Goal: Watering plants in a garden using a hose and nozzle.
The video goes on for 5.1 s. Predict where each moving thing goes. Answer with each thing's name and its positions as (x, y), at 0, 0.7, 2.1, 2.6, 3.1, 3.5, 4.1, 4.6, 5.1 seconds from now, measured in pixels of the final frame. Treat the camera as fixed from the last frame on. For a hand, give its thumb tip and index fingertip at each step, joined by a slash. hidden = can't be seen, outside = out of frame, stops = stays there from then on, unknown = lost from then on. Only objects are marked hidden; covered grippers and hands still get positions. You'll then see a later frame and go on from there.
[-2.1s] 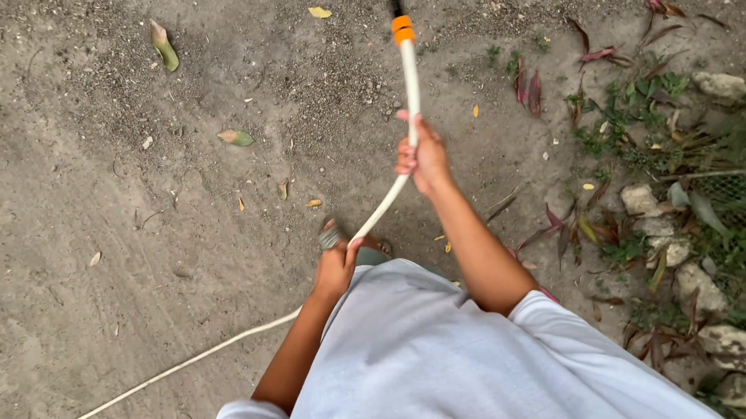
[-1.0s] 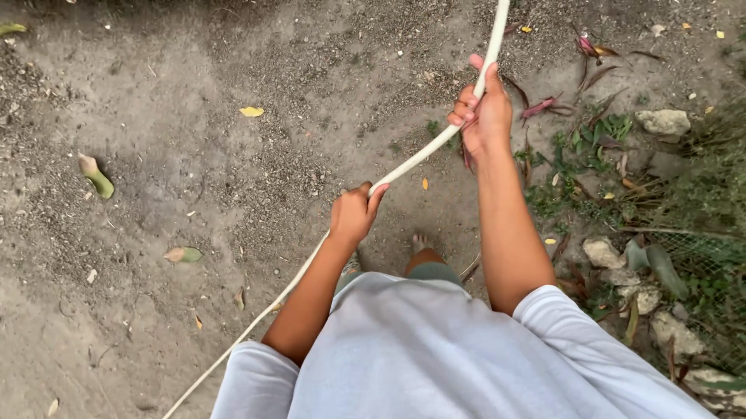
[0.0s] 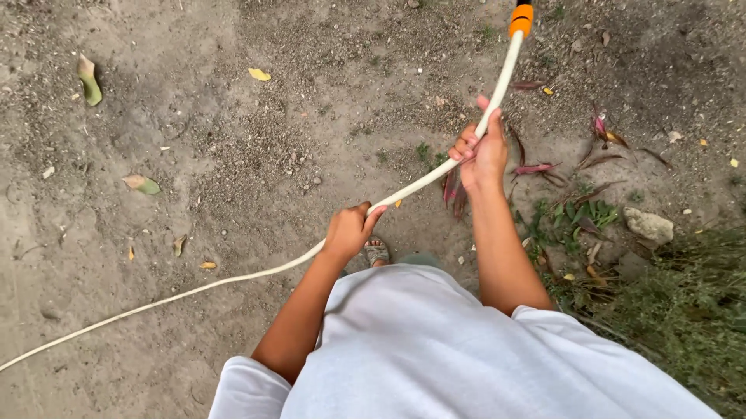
white garden hose with orange and black nozzle: (424, 180) (413, 212) (412, 220) (402, 220) (398, 222) (390, 222) (378, 222) (360, 223) (344, 226)
left hand: (383, 209)/(368, 219) (370, 242)/(356, 252) (368, 248)/(358, 256) (363, 250)/(352, 260) (360, 254)/(348, 264) (353, 256)/(344, 266) (344, 258)/(336, 268) (330, 264)/(324, 277) (316, 272)/(314, 285)
right hand: (502, 111)/(481, 99) (481, 148)/(460, 137) (481, 158)/(460, 146) (465, 153)/(442, 142) (457, 154)/(436, 145) (444, 150)/(422, 143) (426, 147)/(405, 143) (397, 144)/(376, 143) (368, 145)/(348, 146)

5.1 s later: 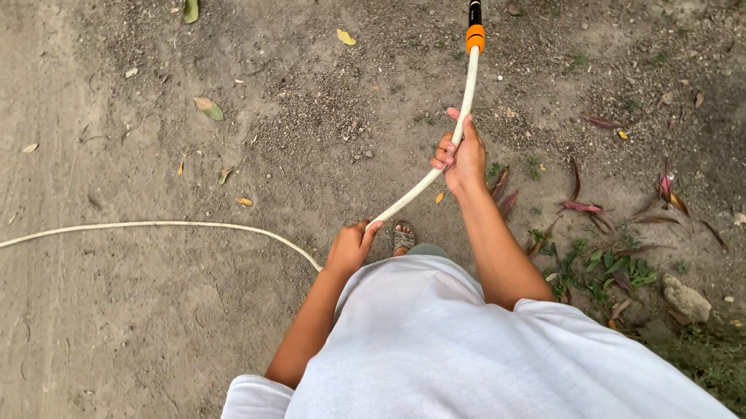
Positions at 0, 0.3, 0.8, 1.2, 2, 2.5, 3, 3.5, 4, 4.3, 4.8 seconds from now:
white garden hose with orange and black nozzle: (420, 187) (409, 186) (388, 188) (374, 189) (360, 188) (363, 190) (384, 194) (411, 192) (405, 191) stops
left hand: (380, 223)/(370, 236) (372, 226)/(363, 241) (359, 232)/(352, 246) (351, 235)/(346, 250) (343, 235)/(339, 250) (346, 238)/(341, 252) (358, 238)/(351, 253) (377, 229)/(368, 243) (373, 232)/(365, 244) stops
right hand: (471, 115)/(450, 112) (454, 112)/(432, 109) (420, 105)/(398, 107) (396, 103)/(374, 105) (372, 95)/(348, 96) (375, 100)/(352, 101) (410, 111)/(389, 113) (457, 116)/(434, 116) (438, 114)/(417, 114) stops

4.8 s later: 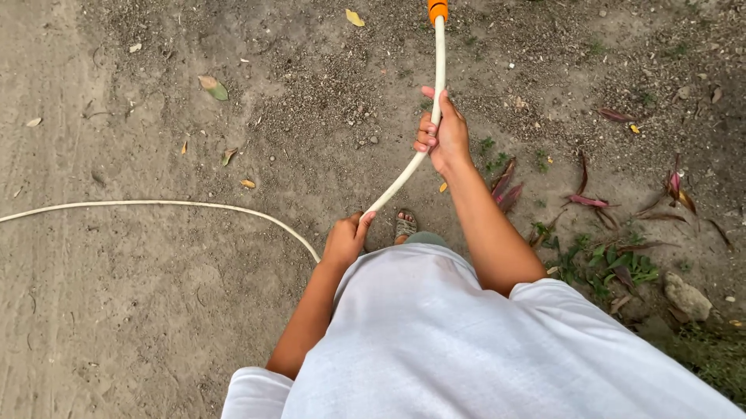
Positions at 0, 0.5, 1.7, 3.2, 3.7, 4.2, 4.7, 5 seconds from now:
white garden hose with orange and black nozzle: (406, 173) (432, 177) (474, 182) (477, 185) (444, 179) (417, 172) (393, 166) (383, 164)
left hand: (373, 215)/(365, 228) (390, 211)/(377, 226) (422, 203)/(404, 212) (426, 205)/(407, 213) (401, 207)/(385, 221) (382, 209)/(371, 225) (366, 210)/(359, 228) (359, 210)/(354, 228)
right hand: (447, 92)/(424, 91) (488, 105)/(464, 102) (558, 127)/(534, 116) (563, 130)/(537, 119) (510, 111)/(485, 107) (465, 91)/(441, 92) (424, 77)/(400, 82) (406, 71)/(382, 77)

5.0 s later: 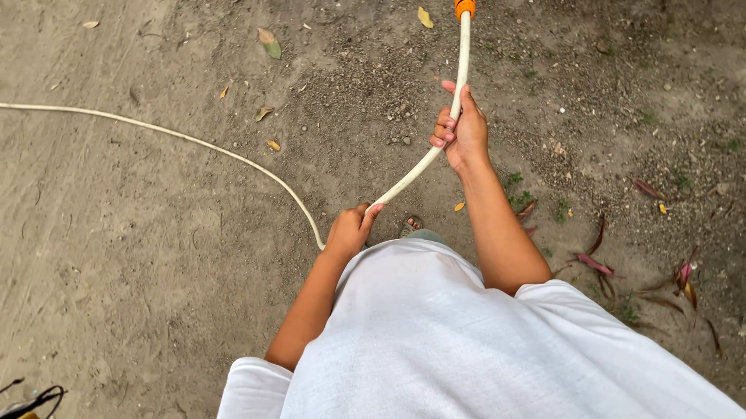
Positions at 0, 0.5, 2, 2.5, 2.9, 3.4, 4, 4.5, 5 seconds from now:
white garden hose with orange and black nozzle: (417, 169) (411, 166) (465, 191) (494, 205) (519, 217) (539, 227) (502, 208) (452, 182) (452, 166)
left hand: (380, 206)/(370, 221) (376, 205)/(368, 217) (417, 212)/(399, 223) (442, 215)/(421, 222) (463, 219)/(439, 223) (478, 223)/(455, 226) (447, 216)/(425, 222) (408, 208)/(392, 221) (406, 195)/(393, 204)
right hand: (469, 87)/(444, 85) (460, 75)/(433, 72) (546, 135)/(521, 125) (590, 166)/(565, 151) (625, 193)/(602, 173) (657, 214)/(635, 192) (599, 171)/(575, 156) (528, 111)/(501, 104) (543, 83)/(510, 64)

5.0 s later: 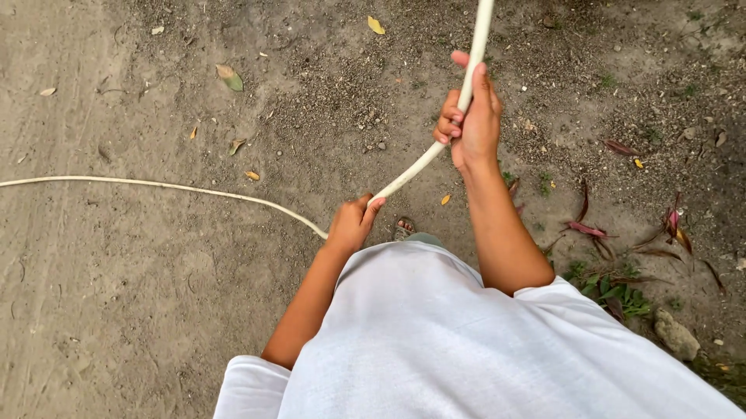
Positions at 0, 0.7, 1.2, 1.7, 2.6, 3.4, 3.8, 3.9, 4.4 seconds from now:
white garden hose with orange and black nozzle: (421, 163) (432, 163) (430, 168) (422, 176) (411, 182) (541, 144) (604, 113) (614, 102) (674, 7)
left hand: (384, 200)/(374, 211) (391, 193)/(379, 202) (388, 199)/(377, 208) (381, 214)/(369, 229) (372, 216)/(362, 232) (492, 179)/(473, 194) (547, 148)/(525, 153) (557, 138)/(533, 147) (619, 50)/(589, 73)
right hand: (486, 69)/(452, 57) (517, 75)/(484, 52) (503, 83)/(472, 63) (474, 95)/(448, 87) (466, 101)/(443, 88) (615, 61)/(580, 57) (700, 25)/(663, 19) (711, 13)/(675, 7) outside

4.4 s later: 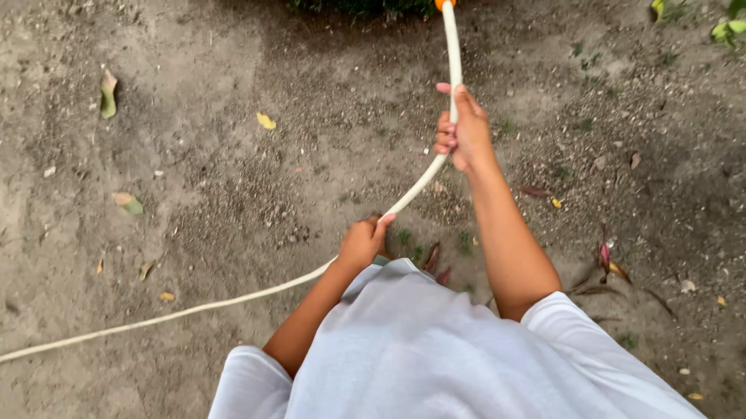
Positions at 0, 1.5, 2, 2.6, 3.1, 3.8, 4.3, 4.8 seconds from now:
white garden hose with orange and black nozzle: (424, 179) (562, 48) (590, 106) outside outside outside outside outside
left hand: (393, 219)/(382, 233) (587, 72)/(558, 100) (617, 140)/(598, 159) outside/(741, 127) outside outside outside outside
right hand: (463, 90)/(440, 89) outside outside outside outside outside outside outside

